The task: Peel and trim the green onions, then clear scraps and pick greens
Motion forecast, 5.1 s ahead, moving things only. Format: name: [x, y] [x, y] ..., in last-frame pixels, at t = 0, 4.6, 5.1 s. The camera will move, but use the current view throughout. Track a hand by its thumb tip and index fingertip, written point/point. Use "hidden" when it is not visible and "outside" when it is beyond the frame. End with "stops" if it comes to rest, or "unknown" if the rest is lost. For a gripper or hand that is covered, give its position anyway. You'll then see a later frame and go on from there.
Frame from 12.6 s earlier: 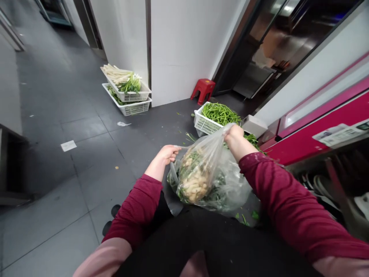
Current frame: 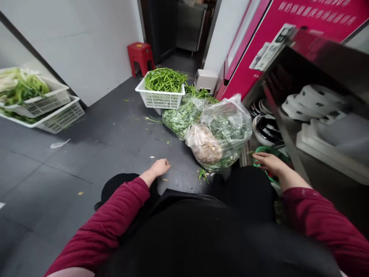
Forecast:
small clear bag of pale scraps: [205, 145] [198, 135] [202, 141]
right hand: [253, 154]/[254, 153] [216, 140]/[209, 142] [217, 149]/[215, 146]

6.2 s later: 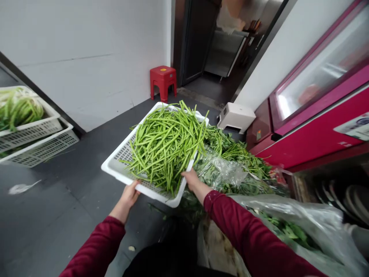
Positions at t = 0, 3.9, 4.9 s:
small clear bag of pale scraps: [219, 249] hidden outside
white basket of green stems: [160, 152] [93, 218] [93, 218]
clear bag for leafy stalks: [224, 175] [192, 185] [185, 213]
bunch of leafy greens: [222, 179] [251, 209] [233, 201]
left hand: [141, 182]/[139, 178] [220, 217]/[226, 199] [210, 254]/[206, 242]
right hand: [180, 174]/[182, 169] [235, 239]/[229, 233] outside

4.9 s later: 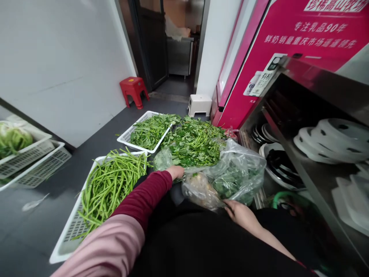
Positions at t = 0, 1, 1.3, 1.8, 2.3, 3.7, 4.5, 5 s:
single leafy green stalk: hidden [189, 142] [188, 137] [199, 148] [211, 140] [219, 174] [224, 178] [219, 182]
left hand: [185, 176]/[183, 174] [199, 166]/[198, 170] [197, 143]/[203, 146] [181, 125]/[186, 129] [204, 151]/[203, 154] [209, 170]/[204, 176] [213, 177]/[208, 181] [215, 179]/[206, 184]
right hand: [227, 206]/[222, 201] [197, 142]/[197, 144] [204, 144]/[204, 149] [217, 178]/[217, 184] unknown

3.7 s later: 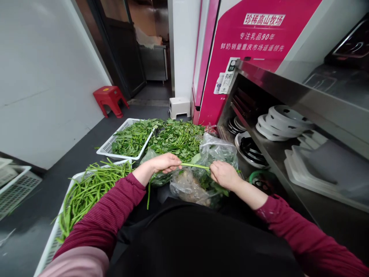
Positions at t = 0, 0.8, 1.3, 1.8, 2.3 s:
single leafy green stalk: [194, 165] [198, 168] [192, 172] [197, 176] hidden
left hand: [183, 163]/[181, 170] [188, 168]/[185, 173] [188, 170]/[182, 176] [191, 181]/[188, 190] [73, 188]/[78, 192]
right hand: [212, 170]/[213, 173] [218, 162]/[217, 166] [199, 179]/[195, 176] [193, 183]/[192, 188] [215, 185]/[213, 186]

